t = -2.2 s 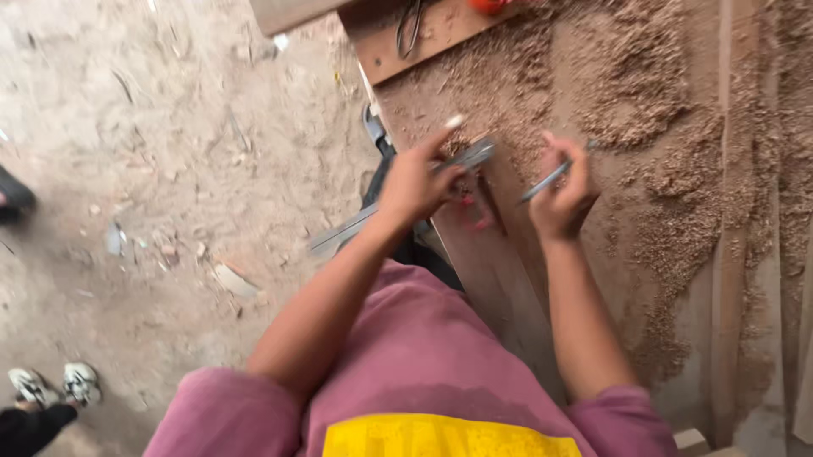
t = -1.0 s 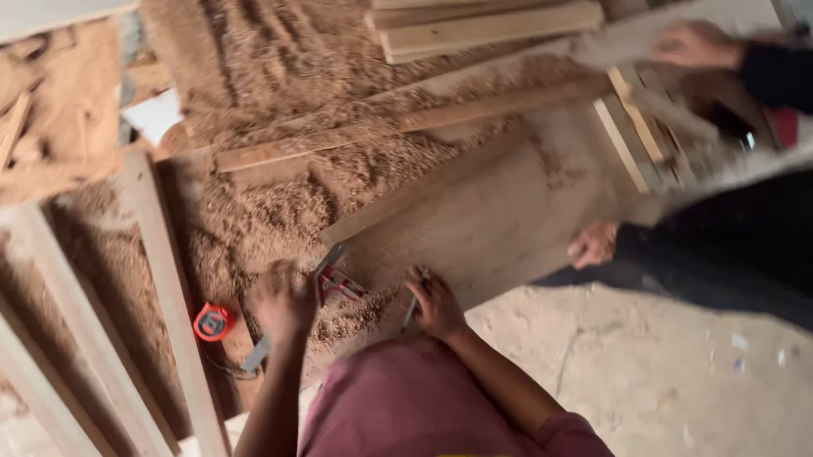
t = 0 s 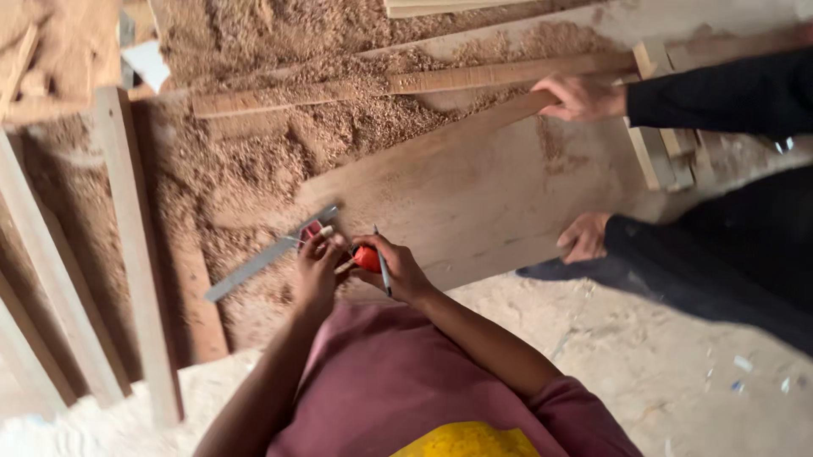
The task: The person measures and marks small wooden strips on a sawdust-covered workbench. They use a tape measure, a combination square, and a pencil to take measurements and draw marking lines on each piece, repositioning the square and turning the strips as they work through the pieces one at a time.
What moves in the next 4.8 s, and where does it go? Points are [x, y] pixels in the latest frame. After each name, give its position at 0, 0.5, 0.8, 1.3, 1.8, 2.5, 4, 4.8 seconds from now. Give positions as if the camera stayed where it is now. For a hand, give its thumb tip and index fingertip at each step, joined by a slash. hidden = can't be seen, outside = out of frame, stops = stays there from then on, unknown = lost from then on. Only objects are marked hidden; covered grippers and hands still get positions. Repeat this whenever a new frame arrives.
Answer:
combination square with red head: [287, 244] [287, 244] [287, 244] [287, 244] [287, 244] [287, 244] [352, 296] [407, 294]
gray marking pen: [382, 263] [405, 265] [433, 265] [393, 300] [388, 223] [382, 338] [354, 332] [476, 348]
orange tape measure: [366, 259] [380, 273] [420, 262] [390, 285] [350, 297] [367, 331] [111, 331] [195, 304]
pale wooden strip with a small knot: [137, 254] [137, 254] [137, 254] [80, 293] [329, 232] [359, 243] stops
left hand: [335, 242]/[332, 234] [375, 261]/[366, 250] [269, 261]/[217, 241] [103, 304]/[76, 295] [309, 241]/[311, 210] [294, 335]/[275, 298] [149, 343]/[114, 316] [230, 298]/[161, 280]
right hand: [351, 273]/[357, 241] [385, 268]/[374, 244] [415, 260]/[411, 240] [369, 297]/[385, 256] [376, 231]/[369, 198] [363, 332]/[386, 324] [344, 324]/[349, 295] [443, 331]/[471, 335]

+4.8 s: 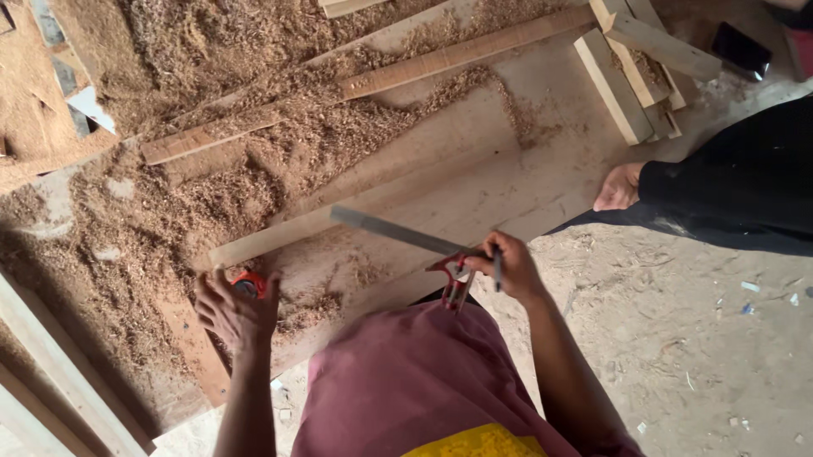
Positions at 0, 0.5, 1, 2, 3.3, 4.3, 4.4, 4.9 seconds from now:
combination square with red head: [426, 242] [421, 171] [487, 118] [487, 124] [488, 127] [248, 226] [182, 280] [155, 325]
gray marking pen: [497, 268] [485, 228] [523, 150] [523, 173] [524, 181] [472, 191] [471, 192] [258, 312]
left hand: [274, 275]/[213, 270] [457, 206]/[429, 152] [500, 121]/[503, 97] [511, 172]/[516, 128] [509, 167]/[516, 146] [302, 250]/[264, 232] [229, 293]/[188, 283] [199, 334]/[147, 336]
right hand: [465, 260]/[489, 258] [458, 208]/[476, 216] [502, 132]/[521, 129] [520, 152]/[528, 152] [513, 162]/[529, 165] [456, 194]/[467, 180] [456, 198]/[463, 181] [231, 300]/[223, 293]

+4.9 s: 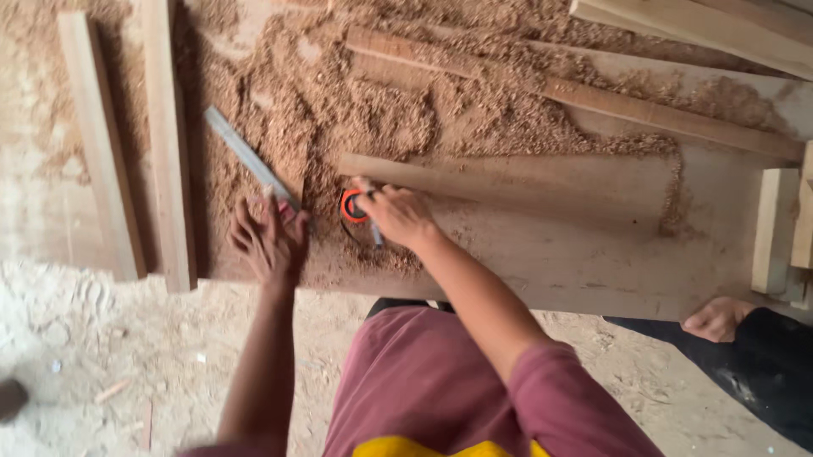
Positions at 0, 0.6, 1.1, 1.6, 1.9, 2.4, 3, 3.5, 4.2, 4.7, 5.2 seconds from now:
gray marking pen: [373, 226] [475, 302] [580, 295] [740, 277] [657, 246] [623, 237] [642, 233] [642, 232] [579, 228] [460, 225] [455, 220]
orange tape measure: [356, 204] [438, 291] [526, 283] [467, 229] [447, 205] [446, 192] [308, 170] [316, 170] [357, 235] [363, 234] [366, 235]
pale wooden strip with a small knot: [498, 194] [498, 194] [498, 194] [498, 194] [498, 194] [498, 194] [510, 198] [497, 195] [529, 226] [528, 228] [515, 227]
left hand: [309, 212]/[273, 187] [451, 306]/[446, 277] [564, 306]/[544, 239] [493, 230]/[486, 233] [474, 205]/[455, 211] [482, 193]/[454, 191] [343, 170]/[318, 173] [340, 163]/[327, 173] [373, 223]/[364, 235] stops
right hand: [360, 201]/[356, 192] [464, 275]/[477, 285] [573, 270]/[579, 281] [702, 245]/[728, 256] [649, 220]/[668, 236] [625, 214]/[643, 230] [638, 220]/[657, 227] [640, 217]/[652, 225] [586, 206]/[593, 188] [423, 212]/[428, 210] [416, 223]/[423, 226]

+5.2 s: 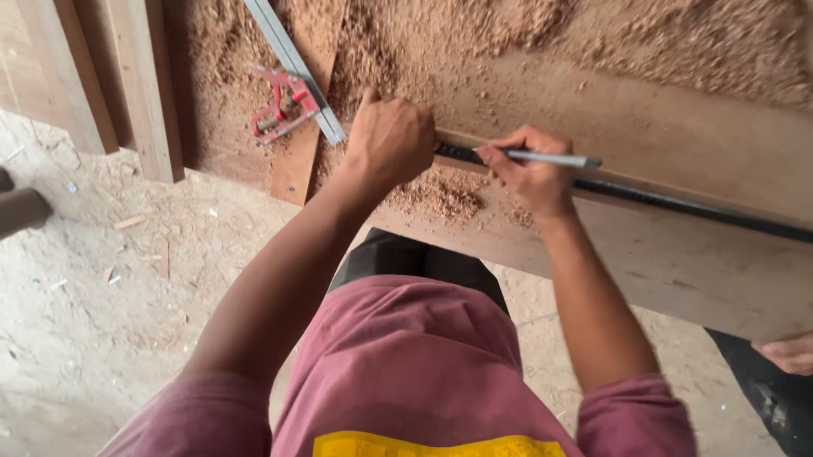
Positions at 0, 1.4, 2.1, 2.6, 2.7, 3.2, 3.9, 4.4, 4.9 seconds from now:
gray marking pen: [540, 157] [543, 154] [551, 153] [534, 196] [532, 198] [528, 198] [529, 198] [588, 281] [397, 273]
orange tape measure: [409, 140] [421, 139] [421, 141] [418, 143] [417, 146] [417, 146] [418, 147] [408, 227] [380, 235]
pale wooden strip with a small knot: [622, 188] [603, 186] [604, 186] [592, 183] [587, 183] [585, 182] [590, 184] [653, 173] [653, 173]
left hand: [426, 128]/[414, 141] [421, 123]/[421, 120] [425, 124]/[422, 125] [426, 133]/[421, 148] [426, 135]/[421, 149] [426, 136]/[419, 148] [430, 140]/[420, 150] [424, 230]/[425, 215] [379, 250]/[363, 180]
right hand: [483, 148]/[492, 153] [483, 142]/[496, 153] [493, 142]/[504, 154] [481, 174]/[501, 175] [480, 175]/[502, 178] [473, 177]/[498, 178] [478, 175]/[500, 176] [542, 248]/[560, 237] [387, 221]/[391, 225]

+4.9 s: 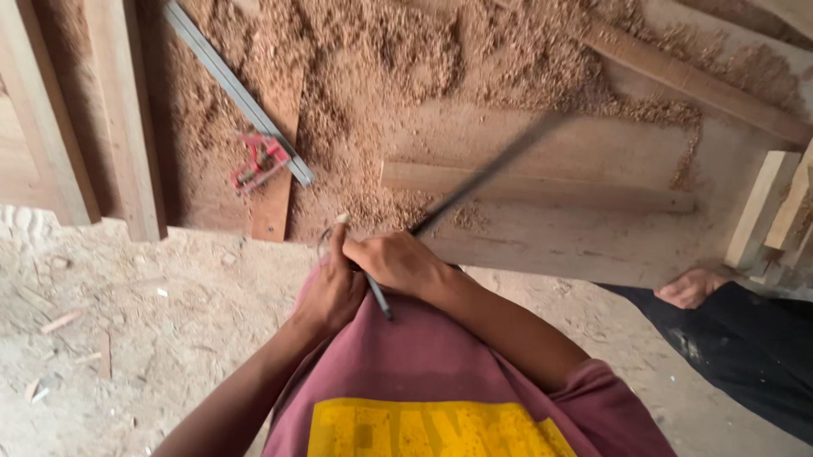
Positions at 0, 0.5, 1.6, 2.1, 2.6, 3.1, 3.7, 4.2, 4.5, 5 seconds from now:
combination square with red head: [254, 117] [254, 117] [382, 204] [455, 246] [429, 205] [415, 189] [411, 182] stops
gray marking pen: [375, 289] [422, 227] [462, 194] [487, 213] [472, 174] [461, 173] [457, 170] [480, 166] [470, 174] [472, 173]
orange tape measure: [356, 260] [363, 218] [374, 85] stops
left hand: [356, 274]/[335, 220] [373, 214]/[372, 185] [439, 208]/[357, 180] [457, 223]/[437, 216] [441, 184]/[403, 169] [429, 175]/[362, 161] [426, 168]/[379, 136] stops
right hand: [359, 249]/[363, 252] [397, 202]/[402, 197] [417, 189]/[407, 178] [462, 211]/[462, 184] [451, 172]/[443, 149] [444, 169]/[430, 150] [433, 171]/[428, 147] [447, 173]/[445, 146] [442, 171]/[439, 157] [444, 168]/[443, 157]

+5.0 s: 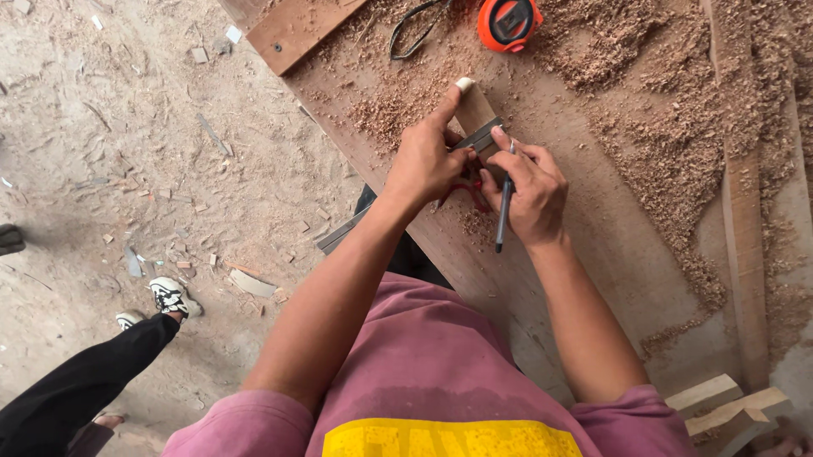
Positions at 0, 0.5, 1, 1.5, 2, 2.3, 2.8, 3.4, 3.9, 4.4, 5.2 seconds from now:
gray marking pen: [506, 198] [556, 178] [544, 100] [585, 103] [551, 151] [543, 151] [533, 156] [534, 157] [532, 158] [533, 155] [514, 154]
right hand: [485, 169]/[496, 159] [534, 137]/[535, 114] [489, 106]/[501, 123] [531, 89]/[532, 90] [511, 125]/[526, 118] [502, 121]/[519, 120] [504, 125]/[517, 124] [509, 125]/[518, 125] [509, 126]/[518, 126] [507, 126]/[520, 121] [500, 118]/[508, 114]

